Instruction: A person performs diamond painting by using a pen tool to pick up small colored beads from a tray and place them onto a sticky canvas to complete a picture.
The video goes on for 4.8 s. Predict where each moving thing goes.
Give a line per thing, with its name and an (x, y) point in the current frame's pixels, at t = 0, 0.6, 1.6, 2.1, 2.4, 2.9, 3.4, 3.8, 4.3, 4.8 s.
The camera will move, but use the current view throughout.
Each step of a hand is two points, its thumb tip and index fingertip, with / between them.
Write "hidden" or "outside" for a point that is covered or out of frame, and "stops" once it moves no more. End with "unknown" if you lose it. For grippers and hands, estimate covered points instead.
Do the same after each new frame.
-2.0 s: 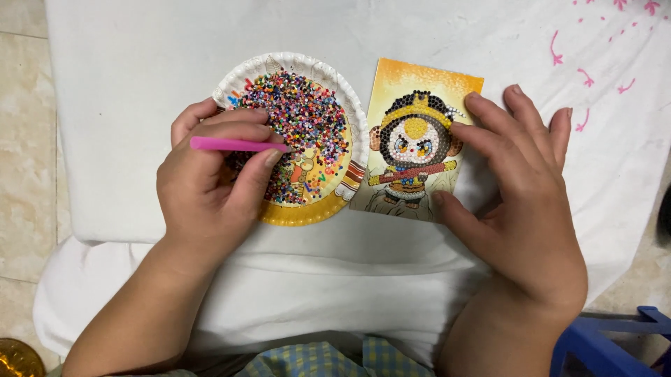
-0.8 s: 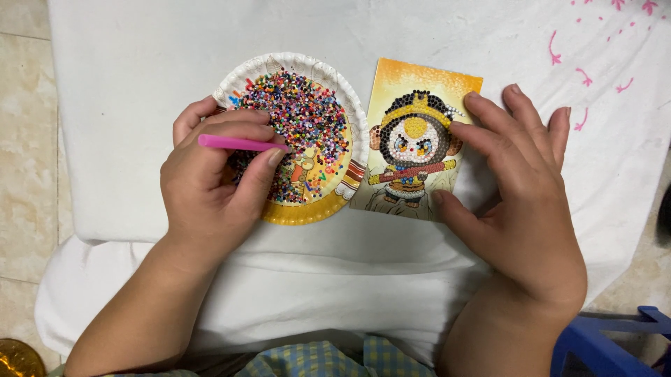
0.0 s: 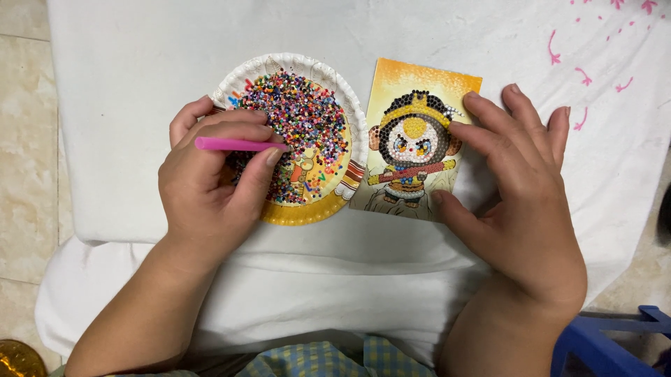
pink diamond painting pen: (242, 146) (268, 148) (401, 165) (217, 114) (238, 152) (236, 138) (233, 133) (215, 121) (217, 100) (228, 102)
left hand: (277, 144)/(265, 140) (306, 160)/(306, 146) (409, 168)/(406, 167) (265, 123)/(248, 106) (275, 160)/(266, 142) (268, 145)/(254, 125) (258, 139)/(246, 126) (250, 132)/(234, 111) (249, 106)/(235, 93) (255, 105)/(247, 95)

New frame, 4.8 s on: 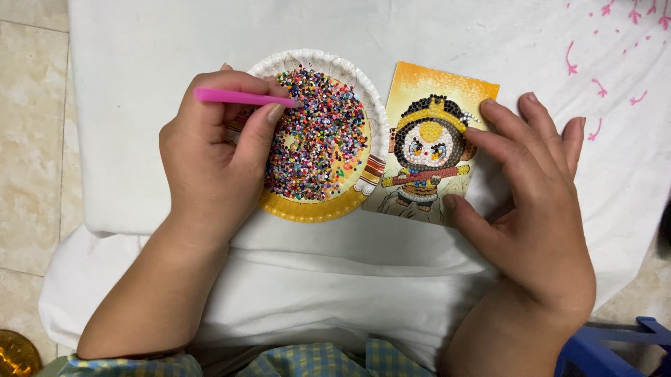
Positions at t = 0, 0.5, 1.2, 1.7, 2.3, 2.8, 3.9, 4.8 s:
pink diamond painting pen: (247, 98) (246, 98) (250, 98) (237, 96) (375, 182) (379, 183) (372, 185) (222, 70)
left hand: (274, 102)/(267, 91) (274, 103)/(267, 92) (279, 102)/(272, 94) (269, 100)/(254, 89) (392, 185)/(401, 173) (397, 182)/(402, 172) (394, 182)/(403, 174) (259, 79)/(237, 61)

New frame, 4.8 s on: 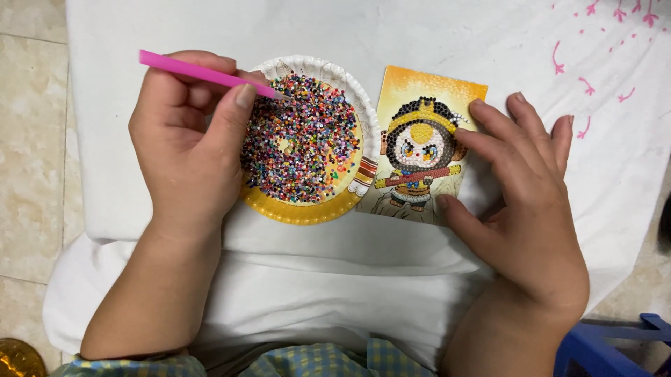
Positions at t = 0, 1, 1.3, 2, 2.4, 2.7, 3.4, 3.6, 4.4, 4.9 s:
pink diamond painting pen: (213, 78) (195, 77) (221, 99) (209, 93) (185, 86) (213, 96) (229, 101) (233, 112) (216, 127) (280, 143)
left hand: (249, 85)/(228, 69) (231, 87)/(216, 73) (248, 108)/(241, 99) (234, 102)/(229, 90) (217, 93)/(204, 80) (242, 104)/(231, 93) (257, 114)/(249, 99) (266, 120)/(255, 109) (243, 139)/(236, 119) (294, 166)/(300, 149)

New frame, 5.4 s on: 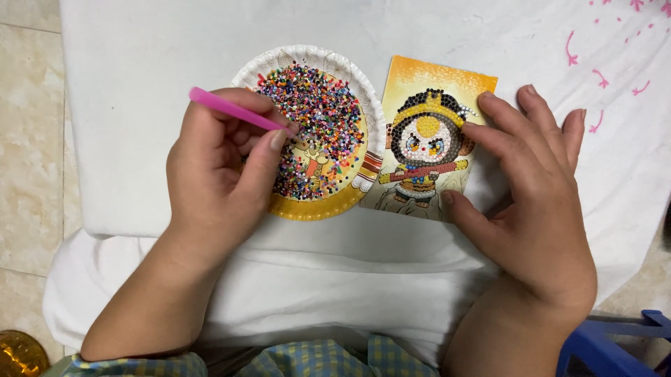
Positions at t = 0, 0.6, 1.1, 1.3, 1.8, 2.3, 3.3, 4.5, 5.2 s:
pink diamond painting pen: (243, 114) (258, 121) (260, 123) (259, 122) (355, 181) (398, 182) (259, 122) (238, 118) (183, 82)
left hand: (280, 132)/(263, 107) (286, 137)/(279, 120) (291, 141)/(281, 121) (290, 139)/(281, 119) (377, 190)/(378, 174) (402, 181)/(415, 174) (300, 125)/(280, 112) (268, 112)/(254, 102) (187, 77)/(201, 80)

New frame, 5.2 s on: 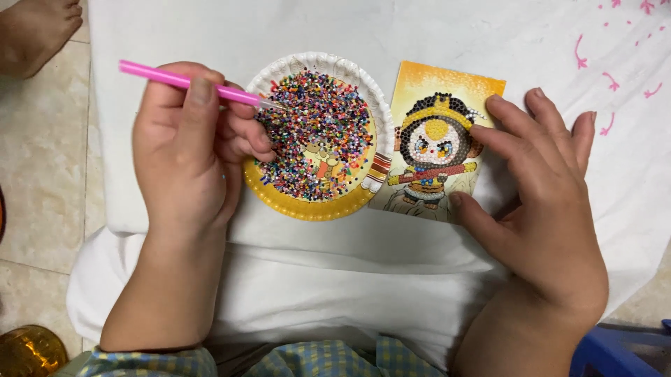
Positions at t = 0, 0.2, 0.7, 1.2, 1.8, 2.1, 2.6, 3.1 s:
pink diamond painting pen: (199, 86) (224, 84) (249, 96) (240, 94) (252, 97) (248, 97) (224, 123) (194, 105)
left hand: (203, 82)/(215, 85) (218, 78)/(234, 86) (270, 92)/(268, 88) (258, 92)/(259, 89) (225, 86)/(267, 89) (205, 98)/(263, 86) (203, 144)/(241, 111) (211, 109)/(213, 85)
right hand: (456, 198)/(474, 134) (457, 199)/(474, 133) (457, 199)/(474, 134) (457, 200)/(473, 136) (483, 182)/(492, 143) (299, 235)/(311, 223) (271, 221)/(273, 225) (340, 173)/(336, 182)

